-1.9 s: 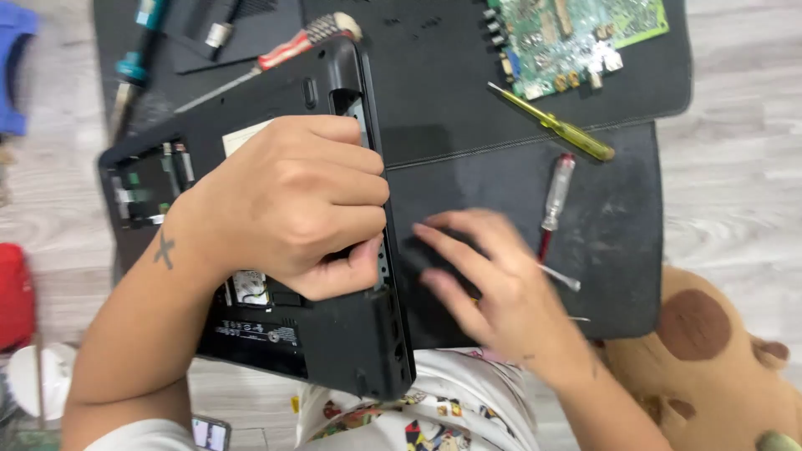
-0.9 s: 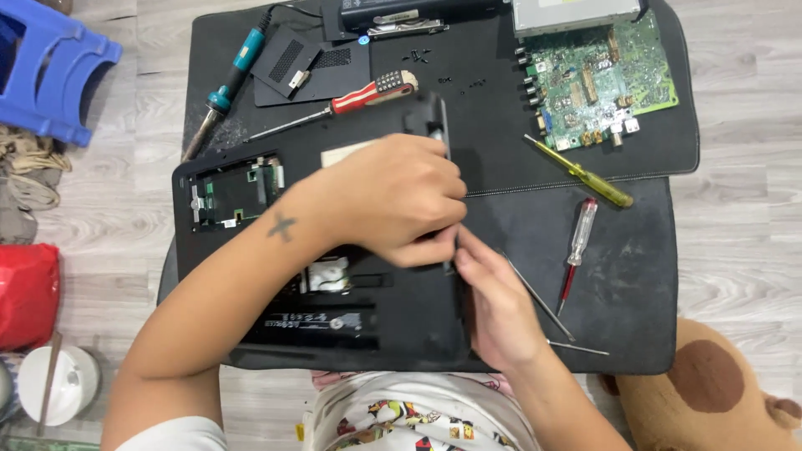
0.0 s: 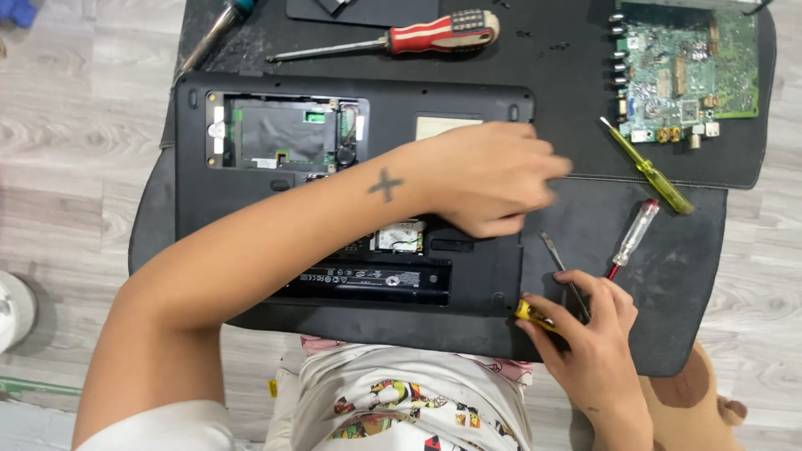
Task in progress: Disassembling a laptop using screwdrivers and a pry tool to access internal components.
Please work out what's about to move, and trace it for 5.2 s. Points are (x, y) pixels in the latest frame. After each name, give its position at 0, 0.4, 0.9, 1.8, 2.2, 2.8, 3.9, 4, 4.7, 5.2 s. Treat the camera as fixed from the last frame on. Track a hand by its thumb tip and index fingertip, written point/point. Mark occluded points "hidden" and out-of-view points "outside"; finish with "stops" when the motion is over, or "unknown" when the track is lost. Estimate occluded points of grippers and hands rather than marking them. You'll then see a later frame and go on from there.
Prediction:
black laptop: (351, 198) (338, 194) (338, 194) (338, 194) (338, 194) (338, 194) (348, 205) (344, 206) (351, 201) (373, 201)
screwdriver with opaque yellow handle: (539, 317) (561, 280) (568, 269) (535, 271) (535, 271) (535, 271) hidden hidden hidden hidden
left hand: (516, 215)/(515, 197) (440, 167)/(448, 155) (351, 253)/(350, 241) (337, 265)/(328, 253) (340, 251)/(326, 248) (271, 250)/(213, 171) (212, 254)/(168, 162) (199, 256)/(155, 160) (281, 271)/(259, 208) (314, 272)/(305, 205)
right hand: (525, 325)/(528, 301) (552, 279)/(559, 254) (564, 262)/(569, 233) (395, 271)/(395, 255) (395, 266)/(396, 254) (473, 253)/(482, 221) (603, 283)/(595, 191) (623, 272)/(618, 176) (596, 286)/(579, 227) (554, 296)/(543, 252)

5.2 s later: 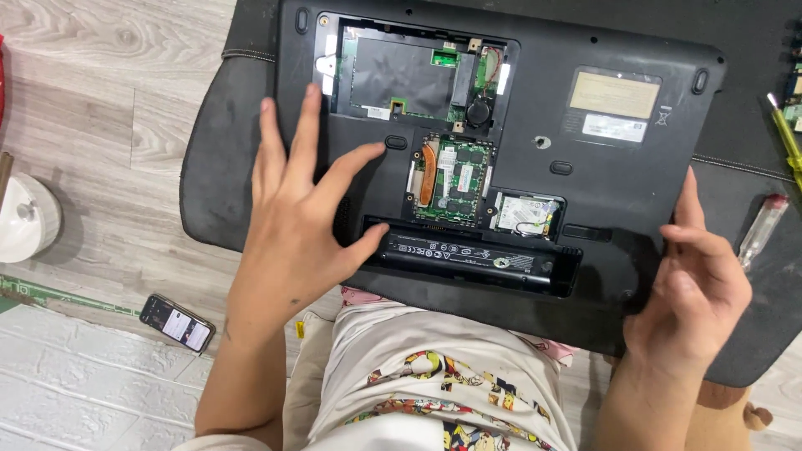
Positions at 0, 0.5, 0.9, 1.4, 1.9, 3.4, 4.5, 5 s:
screwdriver with opaque yellow handle: hidden hidden hidden (688, 244) (689, 248) (730, 215) (707, 207) (707, 207)
flat metal pry tool: (736, 304) (736, 304) (736, 304) (736, 304) (736, 304) hidden (717, 274) (548, 270)
left hand: (374, 230)/(378, 149) (372, 214)/(399, 137) (430, 228)/(425, 210) (431, 217)/(423, 208) (438, 230)/(434, 209) (438, 229)/(440, 210) (443, 229)/(442, 215) (437, 230)/(435, 225)
right hand: (662, 292)/(665, 241) (590, 258)/(617, 206) (606, 247)/(626, 206) (687, 261)/(696, 232) (679, 260)/(703, 232) (716, 213)/(753, 202) (722, 298)/(662, 262) (522, 252)/(514, 250)

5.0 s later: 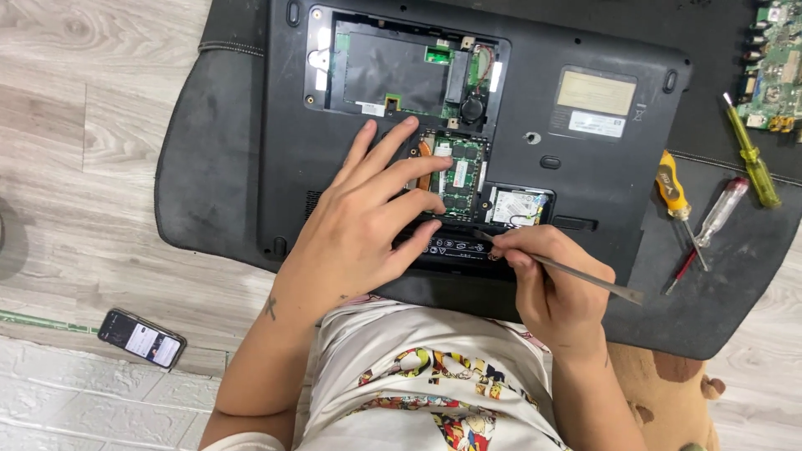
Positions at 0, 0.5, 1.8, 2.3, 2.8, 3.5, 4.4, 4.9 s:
screwdriver with opaque yellow handle: (677, 200) (677, 200) (677, 200) (677, 200) (677, 200) (716, 256) (376, 256) (395, 255)
flat metal pry tool: (558, 266) (544, 274) (555, 271) (529, 289) (559, 280) (682, 388) (615, 293) (565, 271)
left hand: (432, 223)/(430, 218) (432, 223)/(430, 218) (440, 234)/(437, 227) (448, 244)/(448, 224) (444, 249)/(453, 236) (706, 194)/(700, 192) (391, 285)/(381, 248) (416, 281)/(413, 251)
right hand: (512, 243)/(504, 241) (502, 250)/(493, 246) (510, 249)/(510, 244) (493, 262)/(490, 252) (519, 258)/(517, 251) (649, 373)/(612, 354) (567, 270)/(561, 262) (526, 249)/(522, 244)

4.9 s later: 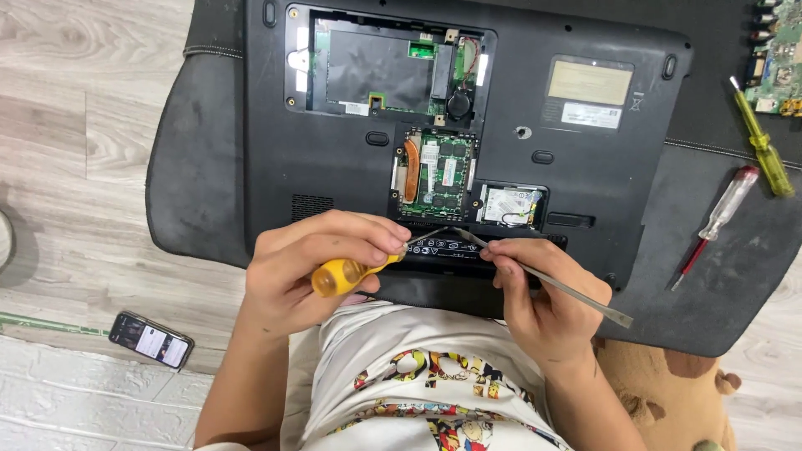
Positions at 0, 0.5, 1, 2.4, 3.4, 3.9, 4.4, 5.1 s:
screwdriver with opaque yellow handle: (363, 264) (368, 273) (375, 282) (392, 275) (383, 282) (394, 286) (403, 271) (95, 190)
flat metal pry tool: (543, 277) (530, 282) (539, 277) (525, 270) (529, 269) (530, 275) (544, 280) (699, 246)
left hand: (386, 290)/(378, 260) (384, 284)/(388, 265) (403, 294)/(400, 266) (414, 286)/(409, 255) (411, 289)/(400, 268) (411, 284)/(411, 267) (428, 284)/(410, 254) (55, 210)/(21, 184)
right hand: (504, 254)/(499, 249) (490, 256)/(488, 248) (498, 253)/(492, 249) (487, 252)/(481, 243) (494, 254)/(495, 244) (494, 254)/(494, 244) (506, 259)/(505, 254) (658, 249)/(670, 224)

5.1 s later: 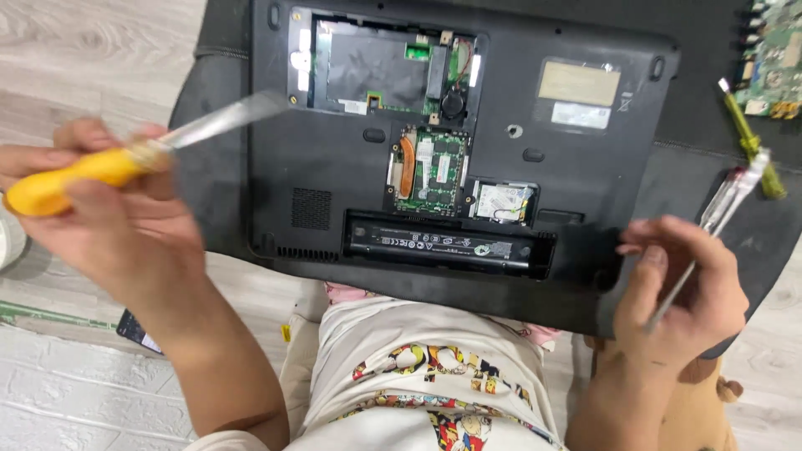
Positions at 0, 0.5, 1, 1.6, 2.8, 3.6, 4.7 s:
black laptop: (454, 144) (454, 144) (454, 144) (454, 144) (508, 251) (435, 237) (433, 232)
screwdriver with opaque yellow handle: (125, 163) (171, 91) (485, 190) (751, 314) stops
flat metal pry tool: (704, 244) (706, 211) (686, 185) stops
left hand: (85, 184)/(54, 160) (158, 126)/(130, 159) (549, 296)/(538, 260) (235, 118)/(200, 101) (135, 268)/(154, 200) (371, 440)/outside (419, 339)/(408, 355)
right hand: (663, 249)/(675, 223) (668, 229)/(704, 187) (648, 295)/(638, 223) (680, 223)/(779, 183) outside (614, 306)/(651, 313) (409, 360)/(446, 237)

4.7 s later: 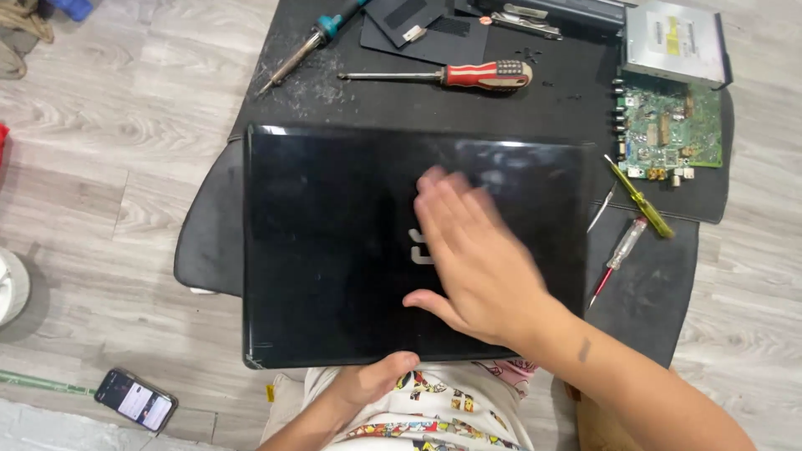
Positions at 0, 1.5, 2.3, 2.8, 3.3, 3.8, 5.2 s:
black laptop: (414, 247) (434, 176) (270, 210) (299, 159) (477, 227) (425, 220) (420, 198)
screwdriver with opaque yellow handle: (697, 355) (697, 355) (697, 355) (697, 355) (697, 355) (697, 355) (681, 329)
left hand: (406, 360)/(397, 373) (342, 300)/(379, 261) (202, 412)/(249, 342) (301, 287)/(268, 334) (383, 363)/(459, 305) (442, 312)/(482, 295) (348, 229)/(341, 165)
right hand: (402, 298)/(422, 199) (687, 306)/(706, 263) (531, 309)/(562, 205) (470, 261)/(456, 200) (684, 253)/(628, 228) (588, 255)/(550, 260) (678, 350)/(689, 341)

